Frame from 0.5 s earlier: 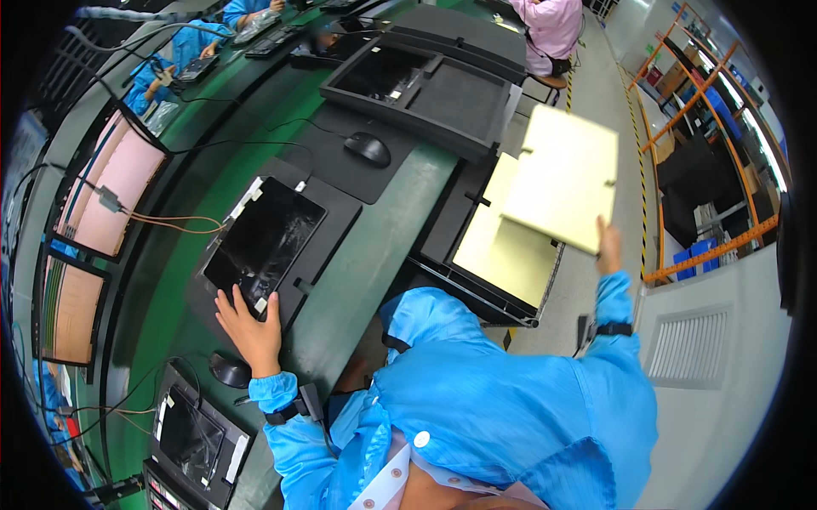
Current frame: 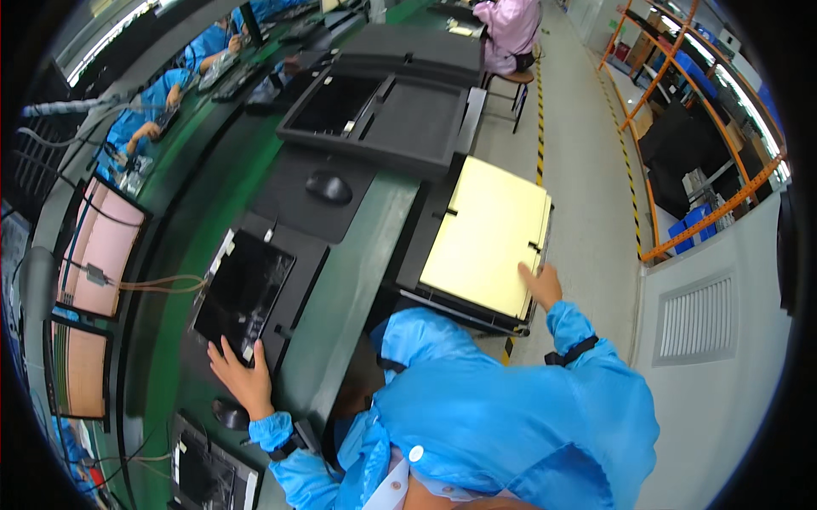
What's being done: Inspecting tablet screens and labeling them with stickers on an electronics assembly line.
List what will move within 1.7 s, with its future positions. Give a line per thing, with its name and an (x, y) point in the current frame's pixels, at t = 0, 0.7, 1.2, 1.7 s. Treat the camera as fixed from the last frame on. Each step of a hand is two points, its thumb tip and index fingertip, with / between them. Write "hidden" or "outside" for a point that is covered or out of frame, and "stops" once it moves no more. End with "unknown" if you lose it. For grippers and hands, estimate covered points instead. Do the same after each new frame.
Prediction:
pale yellow foam sheet: (488, 237) (417, 313) (417, 313) hidden
left hand: (255, 345)/(220, 337) (268, 337)/(228, 333) (252, 472)/(231, 481) (242, 467)/(207, 474)
right hand: (522, 267)/(537, 272) (457, 199)/(457, 189) (232, 417)/(221, 409) (209, 444)/(204, 435)

